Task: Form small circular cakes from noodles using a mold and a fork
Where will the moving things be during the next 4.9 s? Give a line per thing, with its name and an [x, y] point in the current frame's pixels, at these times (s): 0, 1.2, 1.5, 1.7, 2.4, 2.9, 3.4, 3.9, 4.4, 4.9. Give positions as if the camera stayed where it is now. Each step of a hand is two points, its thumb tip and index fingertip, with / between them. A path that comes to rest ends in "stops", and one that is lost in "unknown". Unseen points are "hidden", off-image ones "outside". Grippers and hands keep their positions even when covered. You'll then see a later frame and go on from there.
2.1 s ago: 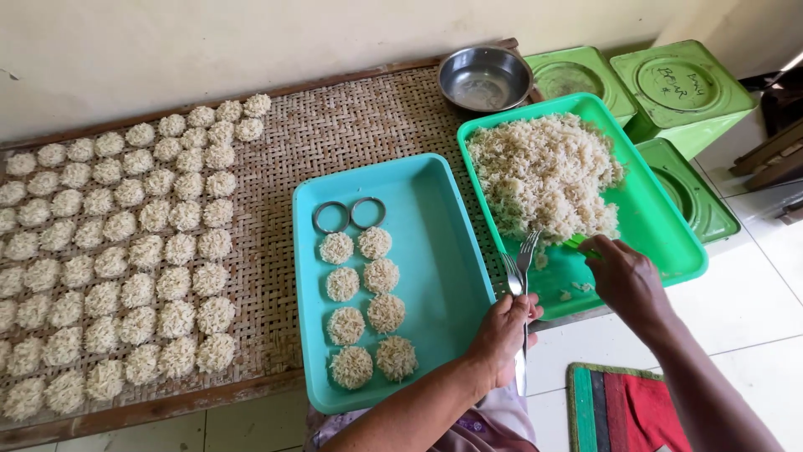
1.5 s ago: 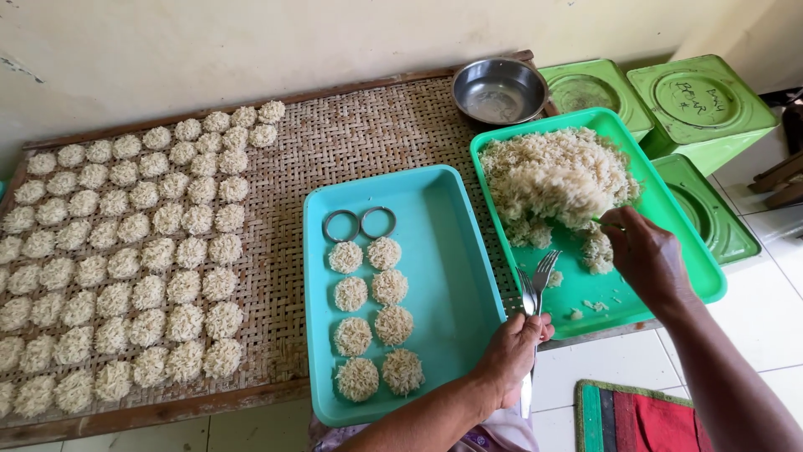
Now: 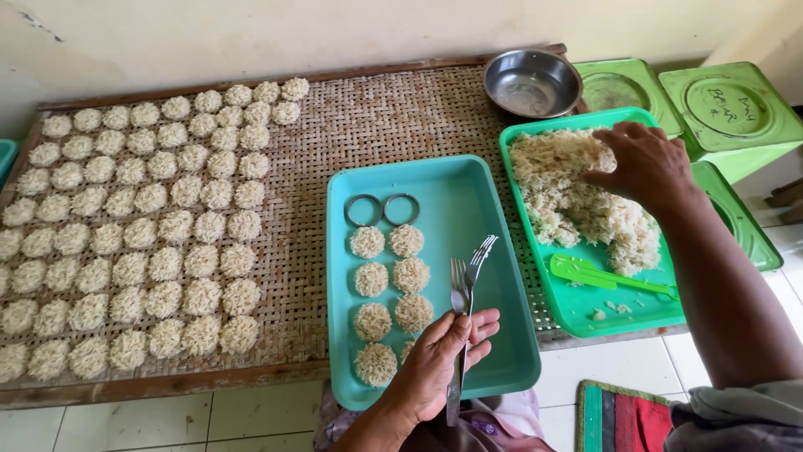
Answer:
metal fork: [459, 320] [403, 319] [383, 332] [356, 327] [297, 319] [282, 319] [274, 316] [288, 319] [310, 314] [320, 309]
metal fork: [469, 295] [410, 293] [386, 294] [359, 289] [295, 289] [281, 288] [272, 286] [284, 283] [308, 274] [318, 266]
small clump of noodles: [600, 157] [662, 146] [654, 136] [643, 140] [639, 148] [388, 195] [356, 223] [352, 224] [348, 217] [348, 217]
left hand: [464, 319]/[473, 343] [406, 313]/[422, 335] [382, 313]/[403, 334] [356, 314]/[375, 335] [297, 306]/[313, 327] [279, 313]/[302, 328] [270, 311]/[295, 325] [283, 310]/[318, 302] [307, 305]/[342, 292] [316, 302]/[349, 296]
right hand: [583, 177]/[596, 129] [646, 155]/[653, 141] [654, 134]/[653, 123] [654, 132]/[646, 124] [613, 165]/[609, 157] [383, 212]/[373, 199] [351, 215]/[350, 215] [351, 214]/[344, 216] [555, 190]/[538, 151] [599, 166]/[613, 145]

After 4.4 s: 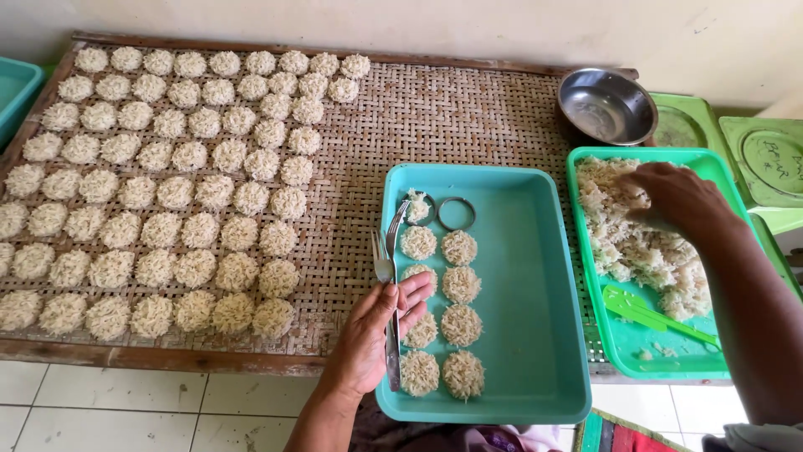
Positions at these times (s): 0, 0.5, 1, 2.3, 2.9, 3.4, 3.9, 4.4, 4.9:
metal fork: [388, 299] [402, 295] [404, 296] [414, 296] [400, 294] [371, 296] [370, 290] stops
metal fork: [391, 257] [407, 251] [411, 252] [422, 255] [407, 254] [375, 255] [375, 256] [378, 256] [382, 256]
small clump of noodles: hidden hidden hidden [679, 208] [706, 188] [471, 200] [452, 212] stops
left hand: [389, 289]/[420, 282] [403, 288]/[430, 287] [406, 287]/[434, 283] [417, 290]/[444, 282] [402, 287]/[430, 285] [373, 289]/[390, 310] [372, 286]/[387, 307] [376, 289]/[390, 309] [378, 289]/[393, 309]
right hand: [630, 218]/[620, 175] [680, 203]/[697, 185] [707, 207]/[694, 171] [676, 226]/[668, 191] [716, 185]/[708, 171] [488, 206]/[461, 189] [460, 204]/[454, 200] [471, 202]/[470, 186] [466, 206]/[464, 197]

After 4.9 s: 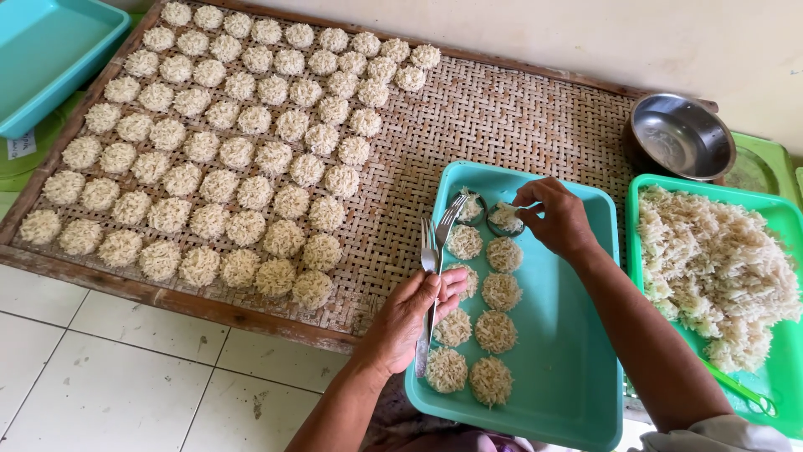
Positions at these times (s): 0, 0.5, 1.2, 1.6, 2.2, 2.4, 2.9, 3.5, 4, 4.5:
metal fork: [429, 280] [462, 289] [488, 264] [511, 293] [525, 290] [525, 289] [494, 244] [494, 248] [481, 226] [484, 230]
metal fork: [440, 247] [481, 258] [504, 235] [528, 258] [539, 255] [540, 254] [505, 221] [548, 231] [621, 238] [590, 221]
left hand: [433, 280]/[443, 302] [476, 276]/[487, 291] [495, 253]/[509, 263] [520, 274]/[536, 285] [538, 273]/[548, 285] [537, 271]/[549, 284] [503, 233]/[521, 233] [518, 255]/[511, 244] [469, 242]/[474, 220] [468, 242]/[474, 230]
right hand: [521, 214]/[521, 205] [603, 159]/[565, 154] [596, 178]/[553, 166] [683, 164]/[631, 127] [678, 168]/[624, 121] [679, 169]/[625, 120] [561, 226]/[538, 229] [566, 261]/[556, 252] [672, 232]/[680, 228] [606, 227]/[614, 217]

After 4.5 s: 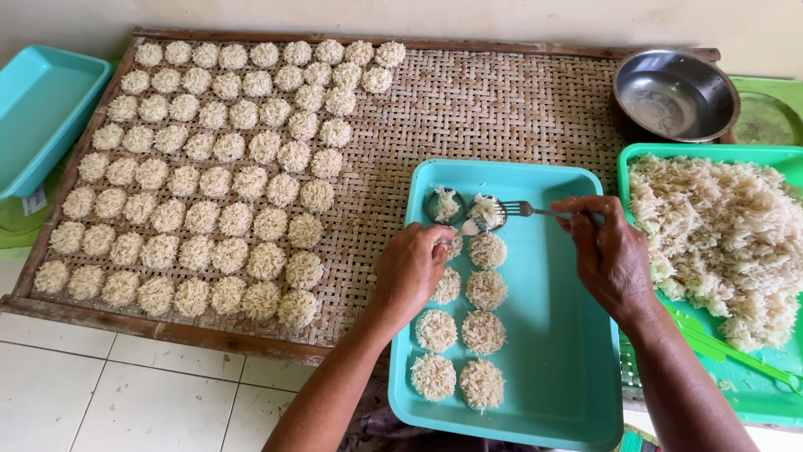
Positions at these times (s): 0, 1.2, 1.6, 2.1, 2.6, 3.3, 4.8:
metal fork: [457, 234] [458, 222] [458, 222] [456, 222] [462, 226] [456, 211] [459, 219]
metal fork: [556, 213] [544, 219] [539, 220] [531, 218] [532, 207] stops
left hand: [442, 247]/[446, 234] [443, 236]/[450, 227] [441, 234]/[451, 226] [440, 234]/[448, 225] [449, 240]/[455, 231] [438, 224]/[447, 215] [443, 231]/[452, 222]
right hand: [573, 218]/[580, 206] [582, 221]/[576, 221] [569, 221]/[563, 221] [560, 222]/[552, 221] [557, 211]/[547, 211] [553, 220]/[546, 218] [559, 216]/[554, 215]

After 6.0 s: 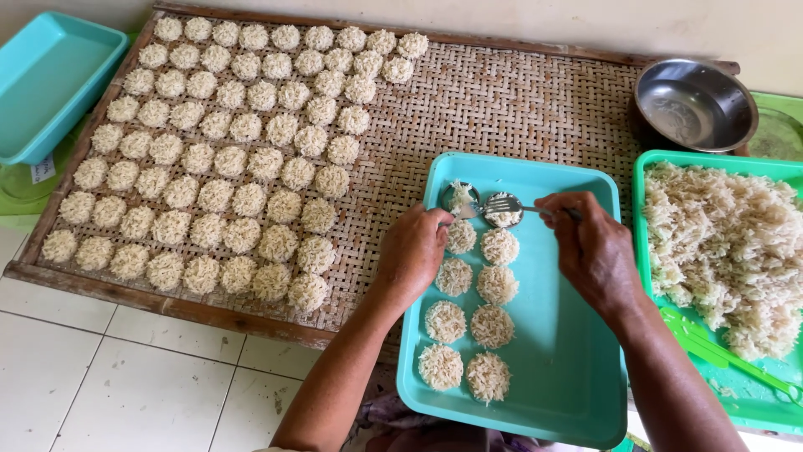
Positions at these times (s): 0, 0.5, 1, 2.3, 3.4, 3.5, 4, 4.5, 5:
metal fork: [454, 216] [464, 220] [476, 219] [480, 223] [472, 221] [476, 222] [474, 214] [473, 216] [430, 201]
metal fork: [534, 208] [543, 215] [551, 212] [557, 222] [554, 223] [557, 220] [562, 210] [550, 206] [512, 200]
left hand: [441, 230]/[448, 222] [450, 235]/[453, 228] [462, 230]/[467, 222] [467, 233]/[470, 226] [456, 233]/[459, 225] [459, 235]/[463, 228] [457, 226]/[462, 218] [455, 230]/[461, 220] [412, 218]/[419, 207]
right hand: [559, 212]/[551, 212] [573, 221]/[573, 214] [583, 218]/[583, 211] [587, 226]/[591, 219] [584, 229]/[589, 224] [589, 224]/[596, 222] [593, 213]/[598, 210] [584, 212]/[576, 211] [543, 202]/[532, 199]

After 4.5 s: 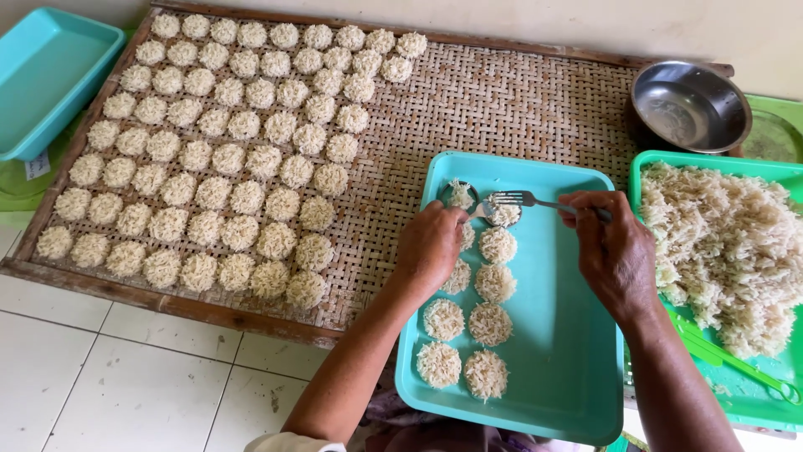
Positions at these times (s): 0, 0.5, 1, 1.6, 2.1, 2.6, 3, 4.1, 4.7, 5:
metal fork: [473, 215] [431, 200] [444, 207] [440, 207] stops
metal fork: [550, 205] [512, 199] [490, 194] [517, 183] [509, 176] [498, 184] [501, 194] [503, 183] [494, 193] [495, 191]
left hand: [455, 229]/[461, 219] [412, 216]/[419, 206] [429, 221]/[434, 213] [426, 221]/[431, 213] [419, 222]/[424, 215] [421, 221]/[427, 214] [415, 221]/[420, 211] [423, 224]/[427, 216] stops
right hand: [583, 211]/[575, 211] [542, 201]/[532, 198] [514, 207]/[508, 203] [547, 175]/[545, 177] [546, 159]/[540, 164] [531, 174]/[516, 174] [540, 179]/[528, 180] [535, 177]/[523, 180] [523, 189]/[512, 188] [527, 187]/[515, 185]

